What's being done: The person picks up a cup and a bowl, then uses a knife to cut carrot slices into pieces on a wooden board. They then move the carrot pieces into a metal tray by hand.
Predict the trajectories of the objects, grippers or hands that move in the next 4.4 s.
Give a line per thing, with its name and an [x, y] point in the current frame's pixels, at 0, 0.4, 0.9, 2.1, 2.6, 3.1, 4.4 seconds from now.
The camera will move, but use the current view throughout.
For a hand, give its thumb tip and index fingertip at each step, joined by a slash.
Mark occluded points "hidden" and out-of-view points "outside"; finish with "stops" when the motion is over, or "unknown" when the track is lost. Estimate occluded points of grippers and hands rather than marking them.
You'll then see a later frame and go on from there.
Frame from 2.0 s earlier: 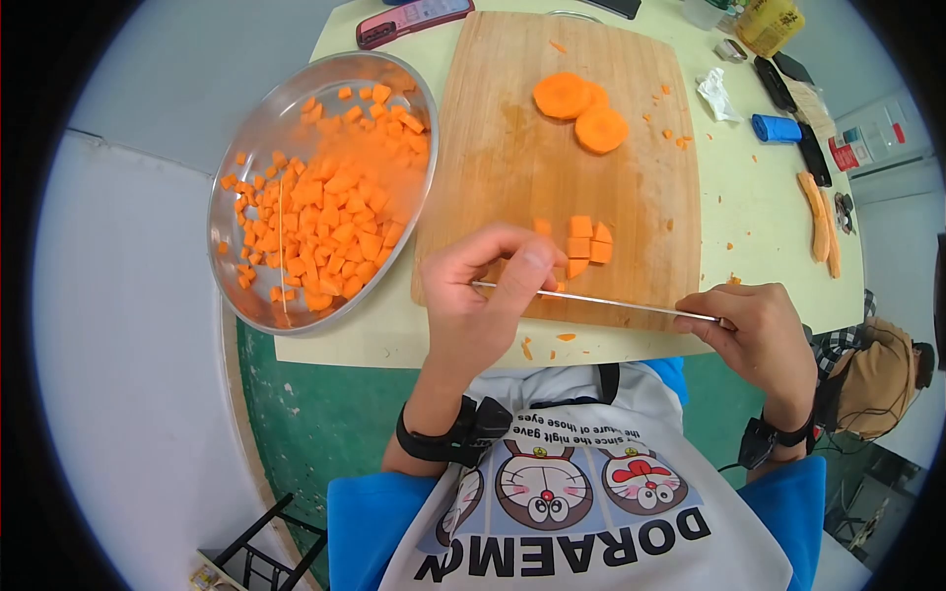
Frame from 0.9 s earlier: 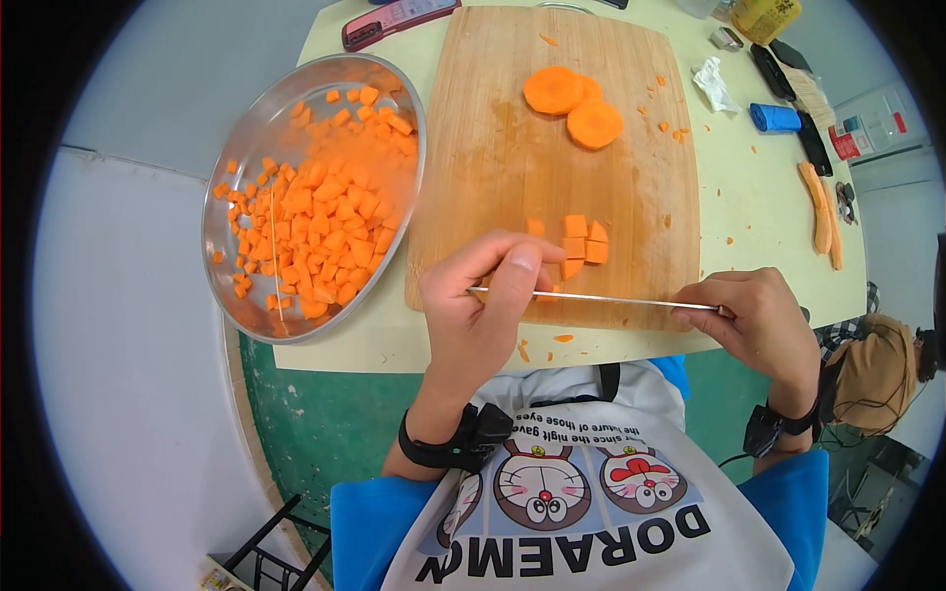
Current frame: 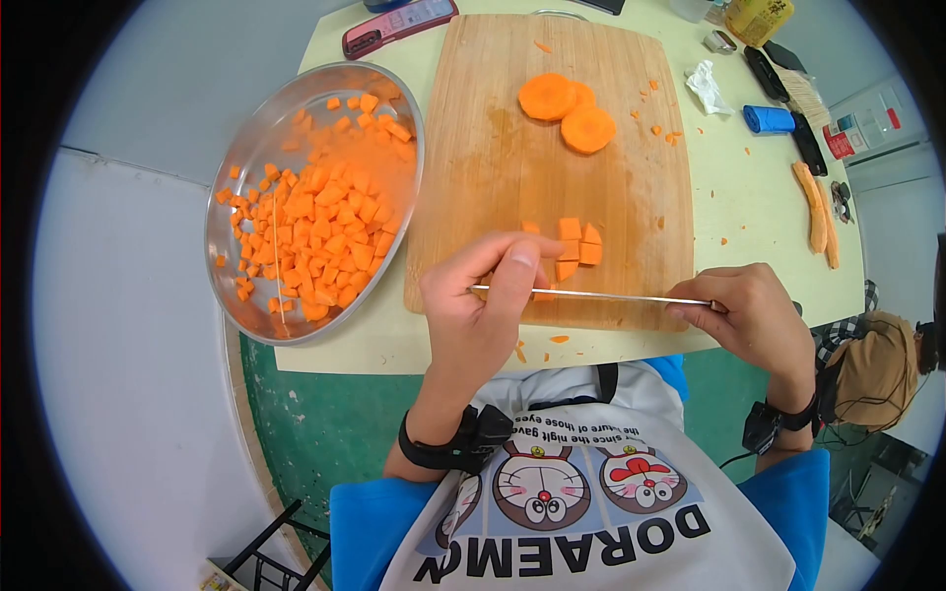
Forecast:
steel cleaver: [609, 297] [605, 293] [595, 310] [701, 285] [702, 281] [664, 317] [745, 233]
left hand: [526, 243]/[547, 247] [513, 247]/[539, 229] [493, 265]/[516, 231] [565, 313]/[549, 270] [505, 278]/[493, 263] [481, 219]/[472, 199] [469, 233]/[449, 189]
right hand: [675, 314]/[681, 303] [669, 311]/[673, 305] [671, 331]/[670, 317] [757, 341]/[767, 308] [760, 339]/[769, 308] [736, 343]/[740, 314] [763, 316]/[768, 305]

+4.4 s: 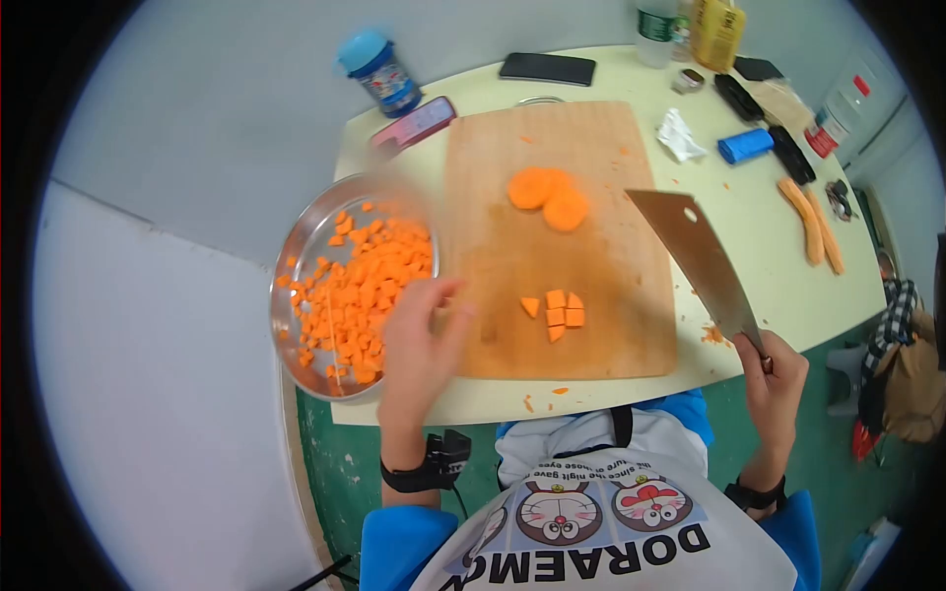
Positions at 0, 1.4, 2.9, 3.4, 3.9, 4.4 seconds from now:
steel cleaver: [707, 270] [672, 290] [679, 287] [656, 331] [654, 332] [704, 281]
handful of carrot cubes: [560, 312] [543, 305] [524, 301] stops
left hand: [466, 311]/[449, 280] [564, 322]/[548, 280] [617, 324]/[594, 308] [529, 281]/[538, 242] [595, 274]/[608, 287] [598, 310]/[591, 295]
right hand: [737, 343]/[740, 331] [719, 339]/[722, 318] [732, 344]/[736, 328] [727, 368]/[727, 347] [717, 367]/[719, 351] [756, 340]/[758, 325]

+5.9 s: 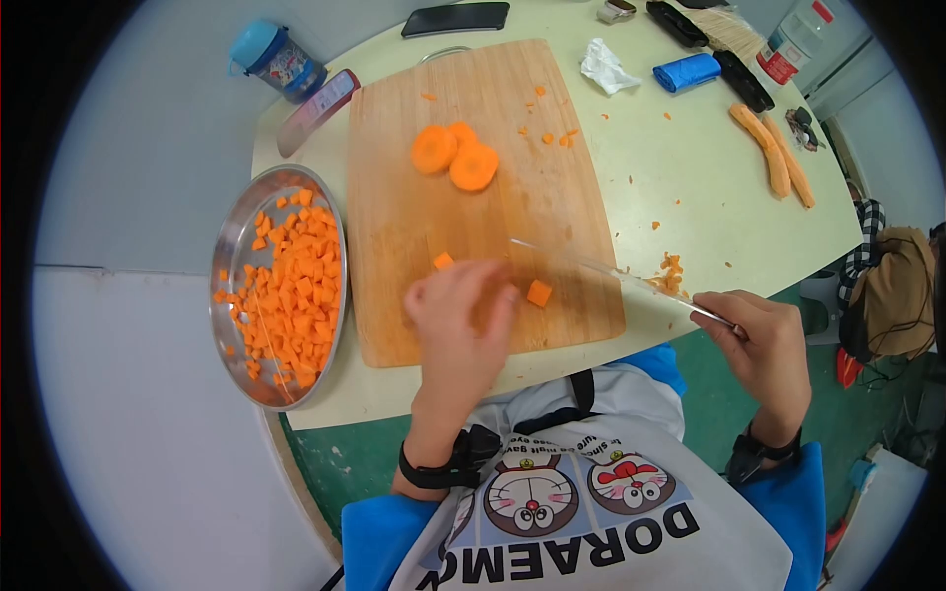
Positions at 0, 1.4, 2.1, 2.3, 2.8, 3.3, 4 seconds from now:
steel cleaver: [624, 276] [567, 324] [561, 321] [559, 316] [559, 310] [554, 310] [586, 258]
handful of carrot cubes: [443, 264] [443, 264] [443, 264] [443, 264] [443, 264] [443, 264] [447, 285]
left hand: [507, 296]/[496, 261] [497, 243]/[512, 241] [499, 242]/[520, 243] [494, 239]/[519, 236] [485, 235]/[517, 223] [474, 234]/[507, 217] [452, 290]/[429, 259]
right hand: [702, 321]/[704, 303] [652, 376]/[645, 343] [648, 366]/[646, 342] [646, 362]/[646, 340] [642, 356]/[643, 336] [631, 348]/[645, 347] [658, 329]/[664, 317]

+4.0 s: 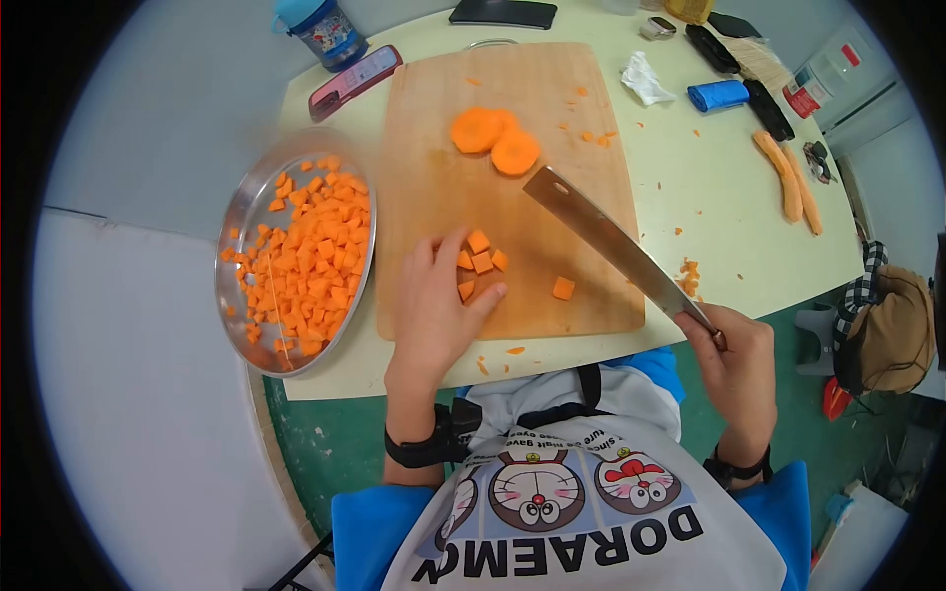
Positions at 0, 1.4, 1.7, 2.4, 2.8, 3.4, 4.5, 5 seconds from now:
steel cleaver: [621, 248] [592, 248] [594, 251] [587, 255] [591, 260] [583, 252] [617, 232] [636, 218]
handful of carrot cubes: [479, 262] [501, 259] [501, 259] [501, 259] [501, 259] [501, 259] [508, 275] [531, 266]
left hand: [483, 267]/[464, 233] [490, 133]/[500, 127] [547, 155]/[556, 173] [537, 164]/[553, 176] [525, 169]/[550, 177] [507, 168]/[532, 173] [519, 319]/[509, 297] [562, 309]/[518, 202]
right hand: [683, 322]/[687, 312] [662, 307]/[669, 309] [652, 313]/[664, 318] [646, 318]/[662, 322] [651, 332]/[660, 327] [655, 318]/[659, 313] [679, 300]/[683, 300] [692, 294]/[696, 290]

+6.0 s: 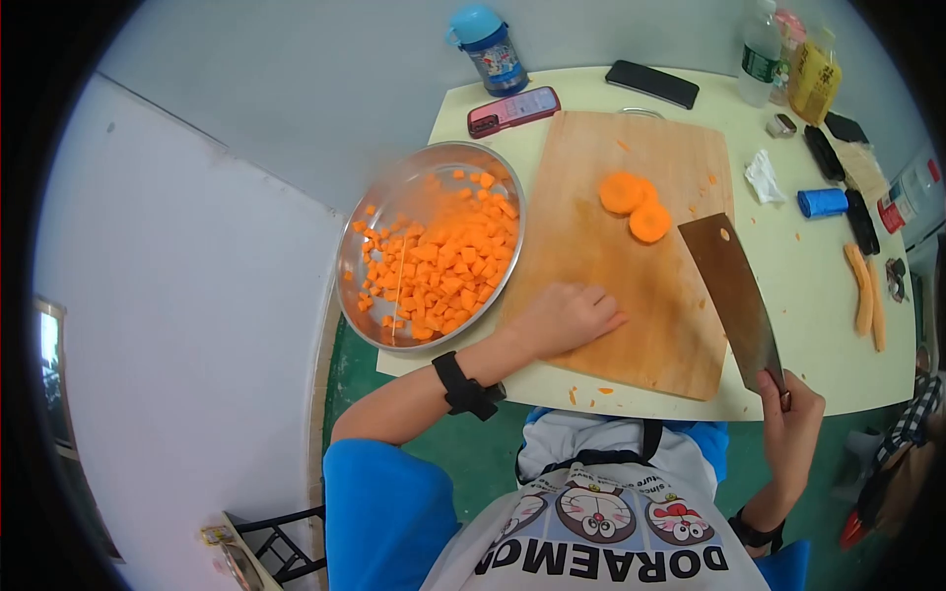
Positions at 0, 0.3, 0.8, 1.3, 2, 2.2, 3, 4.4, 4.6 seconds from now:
steel cleaver: [736, 303] [735, 310] [715, 317] [715, 328] [736, 336] [689, 338] [632, 353] [623, 347] [628, 343]
handful of carrot cubes: [519, 230] [485, 209] hidden hidden hidden hidden hidden hidden hidden
thick carrot slice: [621, 192] [621, 192] [621, 192] [621, 192] [595, 300] [597, 329] [609, 344] stops
left hand: [618, 312]/[593, 312] [532, 189]/[519, 201] [547, 292]/[542, 275] [493, 204]/[484, 169] [614, 325]/[602, 266] [605, 350]/[584, 296] [528, 283]/[532, 260] [558, 278]/[562, 303] [563, 270]/[566, 291]
right hand: [762, 375]/[765, 379] [758, 379]/[762, 386] [747, 378]/[754, 384] [748, 387]/[755, 389] [765, 402]/[767, 397] [731, 394]/[735, 389] [671, 393]/[679, 388] [669, 389]/[683, 392] [670, 380]/[687, 387]

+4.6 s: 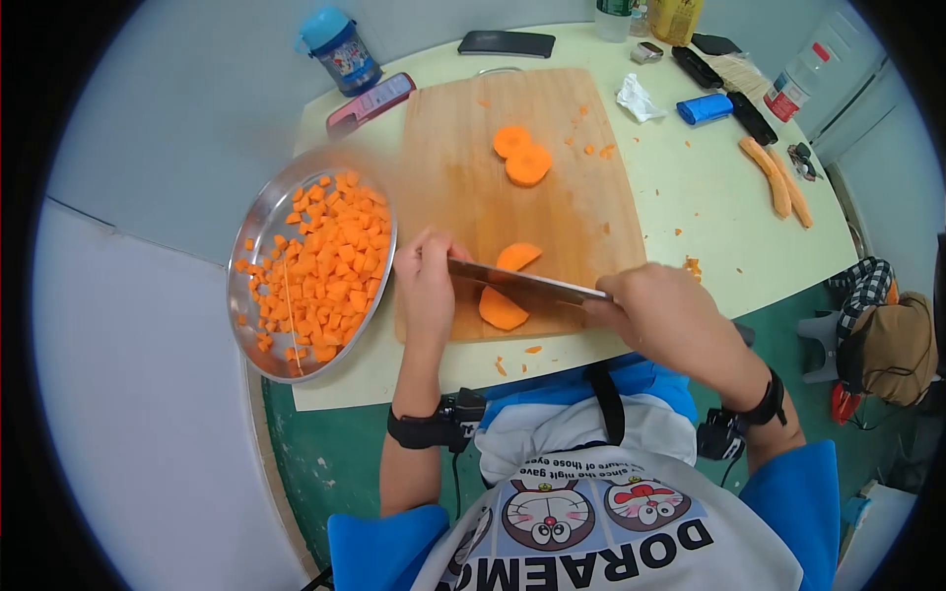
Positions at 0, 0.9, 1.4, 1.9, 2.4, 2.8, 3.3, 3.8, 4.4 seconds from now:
steel cleaver: [535, 287] [650, 255] [632, 265] [634, 258] [642, 257] [639, 258] [631, 288] [617, 290] [618, 287]
thick carrot slice: [503, 309] [503, 309] [503, 309] [545, 291] [547, 295] [547, 295] [568, 294] stops
half-moon carrot piece: [517, 257] [517, 257] [517, 257] [517, 257] [495, 263] [469, 276] stops
left hand: [442, 233]/[452, 255] [517, 290]/[495, 263] [371, 279]/[345, 257] [555, 309]/[528, 282] [501, 272]/[492, 254] [499, 290]/[474, 263] [574, 313]/[556, 294] stops
right hand: [595, 310]/[618, 312] [700, 317]/[700, 313] [687, 324]/[688, 320] [691, 318]/[694, 313] [699, 316]/[703, 311] [698, 312]/[702, 304] [692, 326]/[690, 306] stops

